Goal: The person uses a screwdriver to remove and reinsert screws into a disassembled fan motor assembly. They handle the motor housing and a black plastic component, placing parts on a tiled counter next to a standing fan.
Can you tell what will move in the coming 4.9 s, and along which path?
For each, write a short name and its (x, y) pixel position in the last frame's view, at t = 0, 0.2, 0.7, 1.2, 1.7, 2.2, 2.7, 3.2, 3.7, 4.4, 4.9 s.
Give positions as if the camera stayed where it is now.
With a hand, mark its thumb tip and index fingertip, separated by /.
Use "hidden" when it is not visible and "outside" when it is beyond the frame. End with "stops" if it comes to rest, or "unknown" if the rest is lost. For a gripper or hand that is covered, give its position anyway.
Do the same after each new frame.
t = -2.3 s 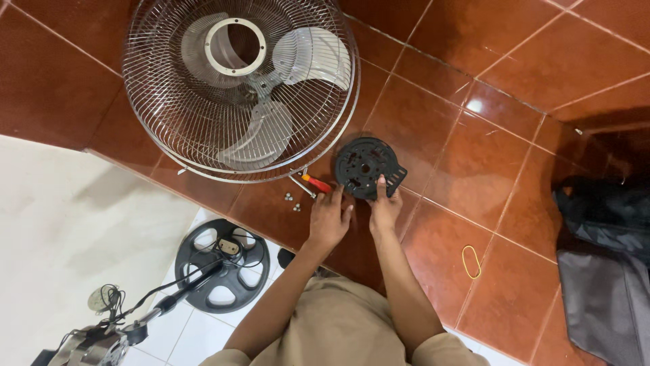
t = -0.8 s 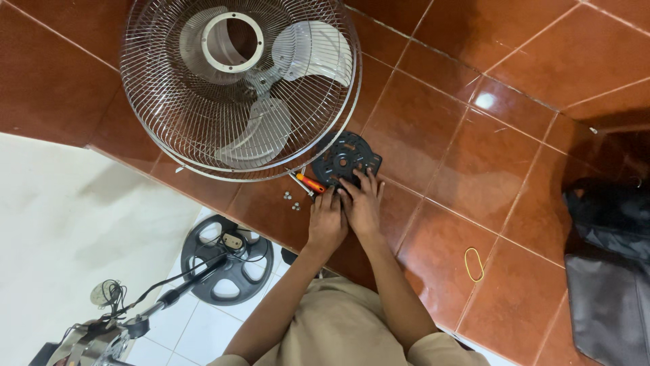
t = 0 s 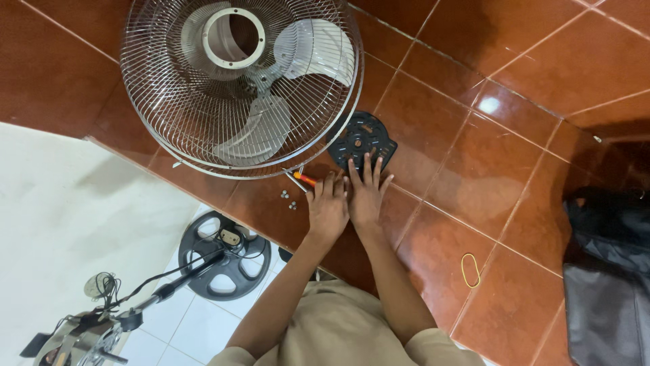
red and black screwdriver: (306, 189) (306, 189) (324, 195) (320, 201) (260, 244) (183, 339) (175, 354) (174, 332) (180, 317) (165, 329) (173, 300)
metal fan motor assembly: (81, 342) (81, 342) (81, 342) (81, 342) (81, 342) (81, 342) (81, 342) (81, 342) (81, 342) (81, 342) (94, 351)
left hand: (344, 195)/(342, 176) (343, 201)/(342, 181) (325, 210)/(323, 201) (315, 221)/(308, 212) (259, 250)/(254, 243) (187, 337)/(184, 330) (168, 365)/(169, 356) (162, 345)/(162, 337) (144, 339)/(143, 334) (119, 358)/outside outside
right hand: (346, 180)/(350, 160) (344, 194)/(345, 173) (328, 210)/(329, 193) (321, 212)/(327, 196) (267, 253)/(267, 234) (192, 345)/(189, 330) (185, 362)/(183, 346) (188, 338)/(185, 324) (193, 318)/(189, 309) (169, 339)/(172, 328) (161, 311)/(162, 301)

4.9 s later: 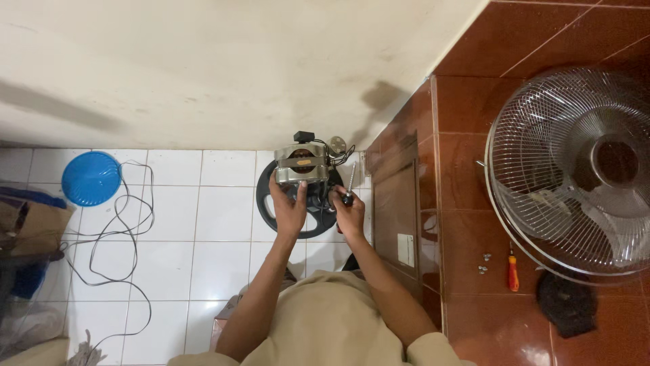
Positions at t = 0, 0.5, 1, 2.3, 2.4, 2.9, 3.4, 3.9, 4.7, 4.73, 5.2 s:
red and black screwdriver: (347, 199) (339, 183) (336, 188) (321, 204) (321, 205) (313, 208) (310, 208) (308, 209) (305, 202) stops
left hand: (304, 183)/(278, 168) (306, 182)/(279, 168) (308, 181)/(283, 168) (306, 181)/(275, 164) (301, 180)/(273, 158) (284, 166)/(283, 153) (281, 173)/(284, 158) (283, 173)/(284, 156) (293, 170)/(288, 154) stops
right hand: (334, 194)/(334, 188) (325, 179)/(332, 172) (322, 185)/(325, 180) (312, 211)/(313, 199) (312, 213)/(313, 202) (304, 215)/(304, 206) (302, 213)/(298, 207) (304, 208)/(299, 210) (298, 208)/(307, 193) stops

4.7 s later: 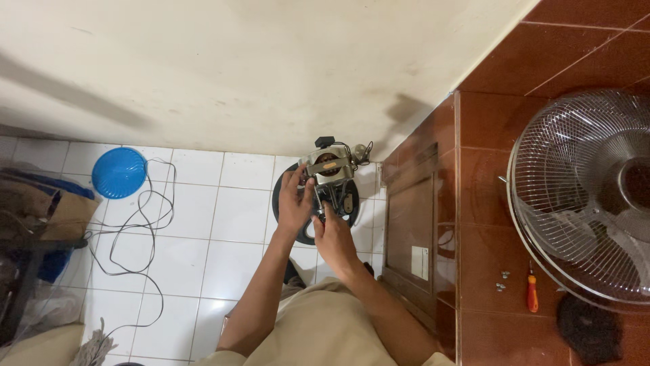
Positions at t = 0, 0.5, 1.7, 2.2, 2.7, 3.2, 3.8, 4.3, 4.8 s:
red and black screwdriver: (321, 211) (320, 214) (318, 214) (319, 213) (324, 215) (319, 219) (313, 219) (308, 213) (311, 213)
left hand: (311, 180)/(307, 164) (312, 180)/(305, 164) (310, 177)/(315, 187) (307, 164)/(310, 152) (310, 166)/(310, 157) (308, 160)/(306, 166) (306, 159)/(302, 164) stops
right hand: (314, 218)/(324, 203) (315, 221)/(326, 204) (328, 218)/(316, 231) (331, 220)/(317, 230) (336, 223)/(321, 232) (331, 225)/(315, 230) (328, 224)/(307, 231) (319, 220)/(303, 225) (323, 216)/(306, 226)

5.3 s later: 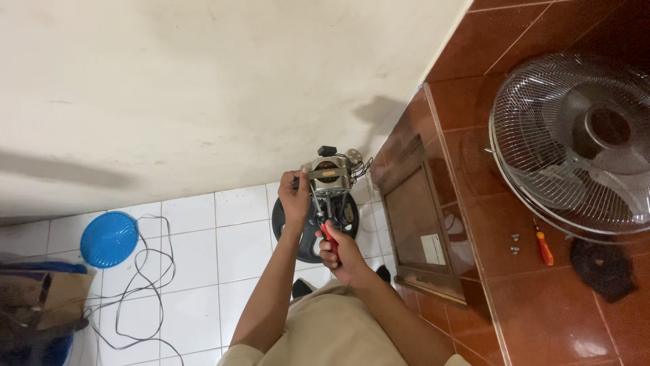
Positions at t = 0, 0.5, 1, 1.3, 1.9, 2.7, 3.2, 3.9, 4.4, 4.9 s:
red and black screwdriver: (322, 222) (320, 220) (327, 222) (327, 223) (326, 223) (326, 224) (327, 221) (323, 225) (324, 227) (337, 229)
left hand: (304, 170)/(305, 177) (304, 171)/(306, 179) (305, 172)/(306, 177) (306, 174)/(311, 171) (310, 176)/(311, 173) (311, 176)/(312, 173) (312, 175)/(312, 174) (304, 168)/(299, 153) (301, 165)/(310, 164) (305, 175)/(306, 167)
right hand: (331, 223)/(320, 235) (326, 225)/(318, 237) (339, 224)/(327, 237) (338, 223)/(325, 235) (337, 223)/(324, 237) (335, 225)/(325, 239) (330, 225)/(326, 239) (332, 229)/(320, 234) (338, 228)/(322, 237) (347, 225)/(333, 237)

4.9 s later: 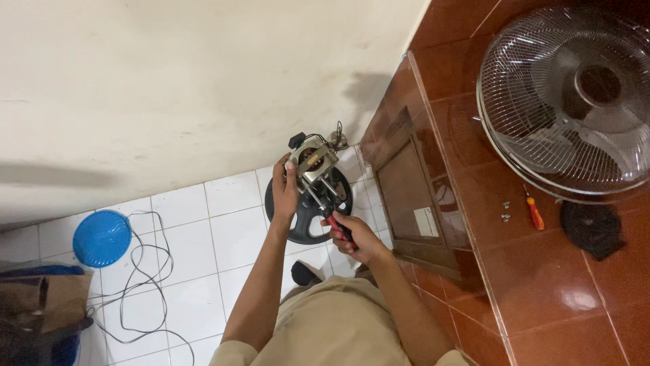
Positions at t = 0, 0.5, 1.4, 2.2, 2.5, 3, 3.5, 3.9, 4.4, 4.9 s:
red and black screwdriver: (328, 216) (327, 215) (333, 213) (337, 205) (336, 210) (328, 210) stops
left hand: (290, 163)/(291, 155) (290, 165)/(291, 156) (294, 168)/(291, 161) (292, 166)/(290, 157) (287, 173)/(283, 161) (298, 181)/(291, 164) (301, 176)/(297, 164) stops
right hand: (338, 211)/(324, 225) (333, 215)/(330, 228) (337, 215)/(336, 228) (335, 210)/(346, 215) (345, 207)/(340, 213) (341, 210)/(332, 218) (339, 211)/(329, 223) (340, 208)/(330, 220) (334, 213)/(336, 218) (339, 212)/(327, 224)

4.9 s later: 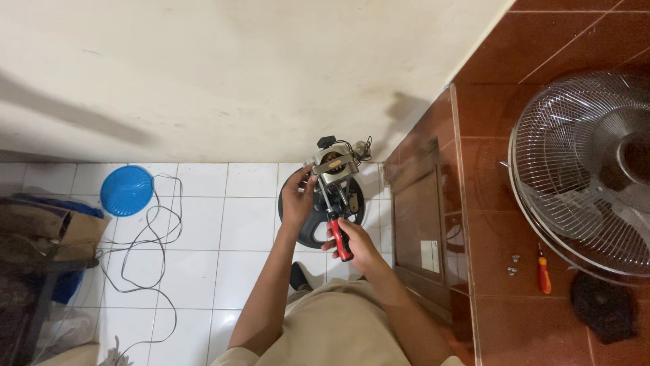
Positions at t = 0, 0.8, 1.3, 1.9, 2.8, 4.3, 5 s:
right hand: (343, 219)/(329, 228) (343, 218)/(331, 222) (332, 223)/(330, 224) (342, 221)/(326, 224) (329, 215)/(324, 227) (338, 215)/(330, 222) (326, 221)/(325, 226)

